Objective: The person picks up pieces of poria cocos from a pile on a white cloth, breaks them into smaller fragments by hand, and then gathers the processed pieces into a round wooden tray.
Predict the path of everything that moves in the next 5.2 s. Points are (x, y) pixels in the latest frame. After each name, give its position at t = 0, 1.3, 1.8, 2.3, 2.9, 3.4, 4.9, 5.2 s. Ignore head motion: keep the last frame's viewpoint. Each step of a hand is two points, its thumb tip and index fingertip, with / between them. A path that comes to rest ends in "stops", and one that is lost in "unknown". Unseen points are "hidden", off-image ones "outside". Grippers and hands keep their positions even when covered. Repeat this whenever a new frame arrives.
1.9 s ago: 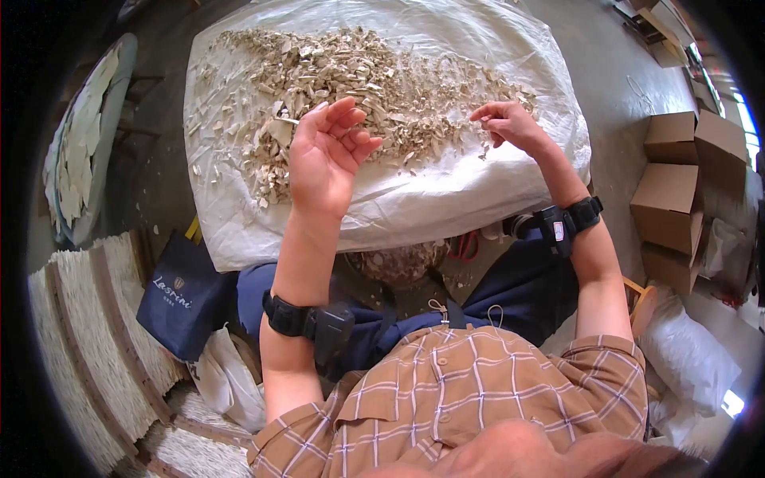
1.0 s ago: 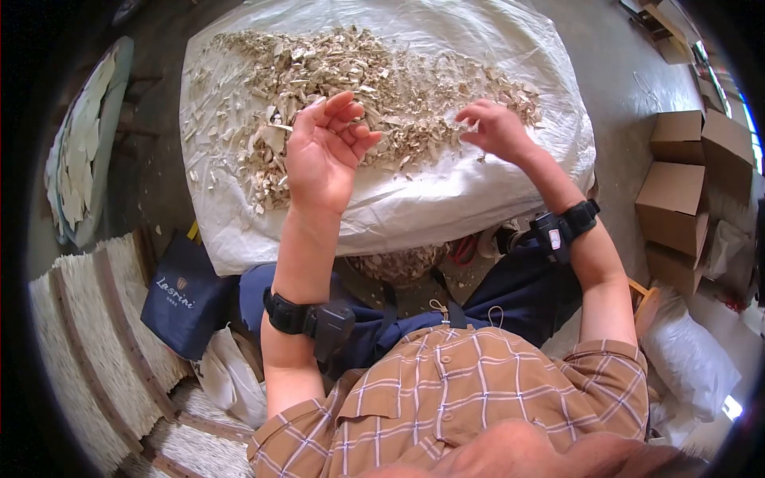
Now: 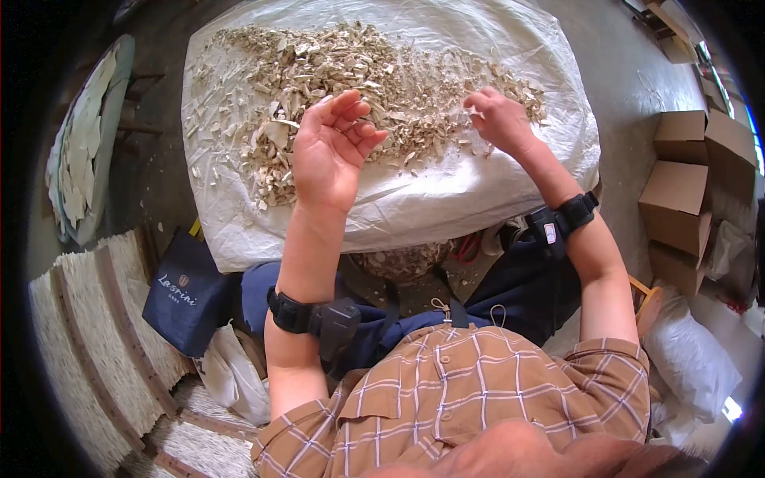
small brown poria scraps: hidden hidden hidden hidden hidden hidden (420, 152) (399, 140)
left hand: (323, 103)/(354, 95) (405, 125)/(434, 125) (387, 118)/(416, 115) (384, 114)/(414, 112) (399, 121)/(426, 121) (411, 131)/(436, 131) (409, 128)/(436, 127) (393, 118)/(418, 114)
right hand: (473, 114)/(467, 109) (465, 116)/(461, 116) (480, 120)/(478, 121) (477, 118)/(477, 117) (482, 115)/(484, 116) (459, 129)/(457, 128) (454, 128)/(450, 125) (455, 125)/(453, 120)

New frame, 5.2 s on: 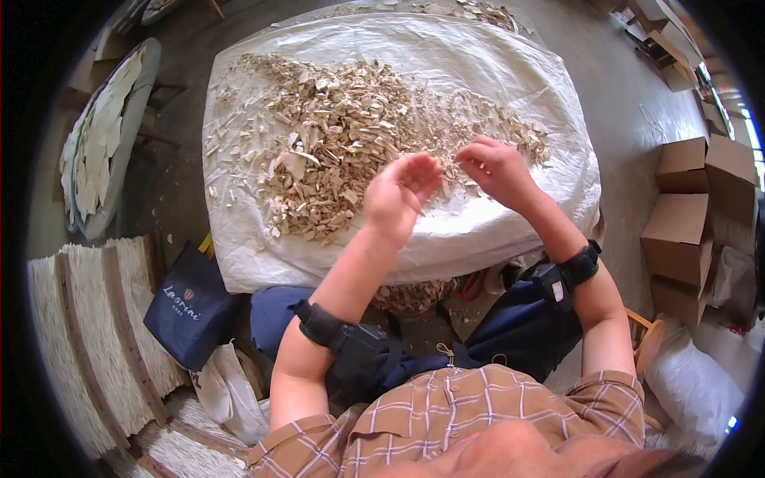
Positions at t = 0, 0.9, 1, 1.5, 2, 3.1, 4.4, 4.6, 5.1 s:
small brown poria scraps: (410, 180) (368, 157) (364, 162) (344, 187) (408, 199) (400, 181) (385, 165) stops
left hand: (405, 159)/(429, 157) (349, 139)/(373, 134) unknown
right hand: (462, 168)/(461, 163) (494, 150)/(490, 153) (472, 174)/(470, 173) (462, 196)/(463, 195) (460, 185)/(460, 183) (460, 202)/(461, 198) (454, 167)/(451, 166) (456, 167)/(455, 167) (477, 157)/(474, 157)

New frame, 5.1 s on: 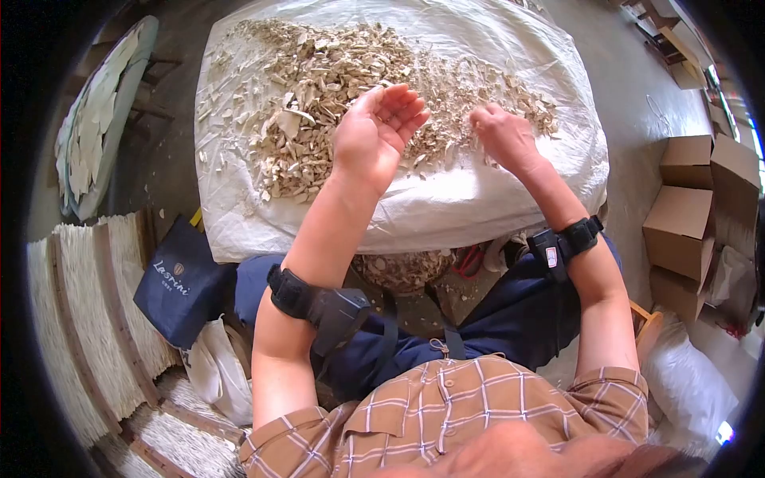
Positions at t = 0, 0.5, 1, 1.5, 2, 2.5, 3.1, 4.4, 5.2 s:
small poria chip with brown skin: hidden hidden hidden hidden hidden (484, 116) (497, 116) (493, 114) (467, 126)
right hand: (484, 120)/(480, 120) (488, 111)/(485, 115) (476, 127)/(475, 127) (471, 125)/(473, 129) (493, 109)/(485, 104) (491, 119)/(492, 117) (502, 123)/(502, 110) (504, 108)/(496, 110) (477, 128)/(469, 126)

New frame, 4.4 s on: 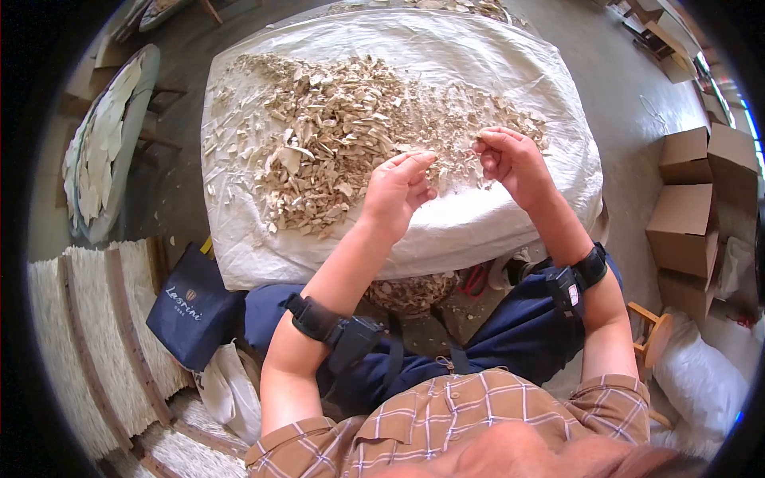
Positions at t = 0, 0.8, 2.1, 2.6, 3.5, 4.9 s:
small poria chip with brown skin: (477, 142) (454, 156) (447, 168) hidden hidden hidden
left hand: (429, 153)/(430, 152) (452, 153)/(455, 162) (449, 170)/(454, 179) (408, 154)/(421, 162) (366, 144)/(384, 147) (440, 162)/(448, 174)
right hand: (487, 135)/(480, 138) (462, 157)/(456, 155) (454, 171)/(451, 168) (489, 152)/(486, 143) (461, 140)/(462, 138) (477, 152)/(472, 145)

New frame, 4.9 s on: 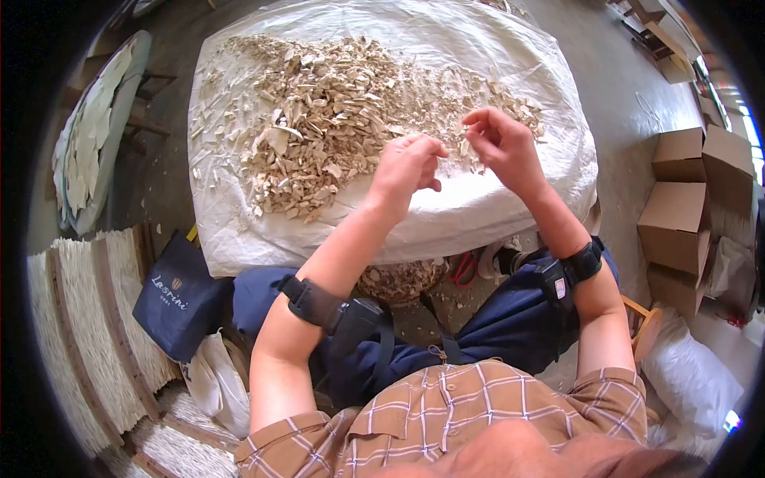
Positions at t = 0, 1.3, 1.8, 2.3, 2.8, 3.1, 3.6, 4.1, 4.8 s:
small pale poria chip: hidden (473, 131) (459, 135) (442, 146) hidden hidden hidden hidden hidden
left hand: (435, 142)/(443, 154) (391, 138)/(401, 125) (433, 148)/(441, 147) (436, 143)/(437, 153) (344, 115)/(348, 131) (349, 123)/(360, 116) (361, 135)/(371, 120) (360, 133)/(373, 125) (377, 127)/(393, 131)
right hand: (473, 133)/(468, 126) (480, 133)/(482, 131) (464, 136)/(463, 134) (440, 152)/(448, 146) (409, 177)/(405, 170) (412, 164)/(410, 160) (419, 167)/(417, 165) (415, 171)/(416, 170) (420, 132)/(414, 122)

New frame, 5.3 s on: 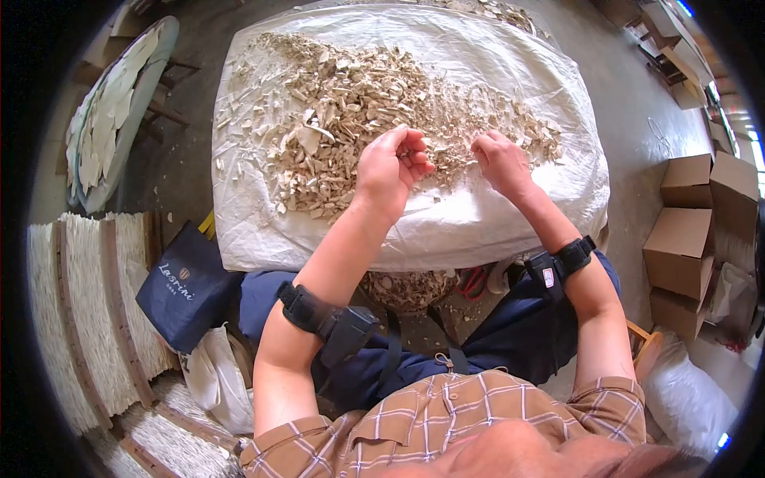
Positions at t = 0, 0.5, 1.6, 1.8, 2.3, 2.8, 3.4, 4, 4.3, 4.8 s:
small brown poria scraps: (405, 157) (408, 155) (411, 156) (410, 156) (424, 171) (413, 164) (399, 155) stops
tiny poria fragment: hidden hidden hidden (463, 162) (483, 143) (443, 170) hidden hidden hidden hidden
left hand: (401, 129)/(416, 136) (403, 129)/(418, 135) (407, 129)/(422, 136) (406, 130)/(421, 137) (426, 144)/(440, 150) (439, 153)/(461, 158) (394, 129)/(412, 134) stops
right hand: (479, 148)/(479, 151) (467, 156)/(464, 158) (474, 164)/(472, 164) (472, 160)/(474, 163) (484, 138)/(485, 142) (455, 172)/(455, 164) (453, 174)/(453, 173) (470, 157)/(469, 156) (446, 166)/(450, 168) (447, 168)/(449, 167)

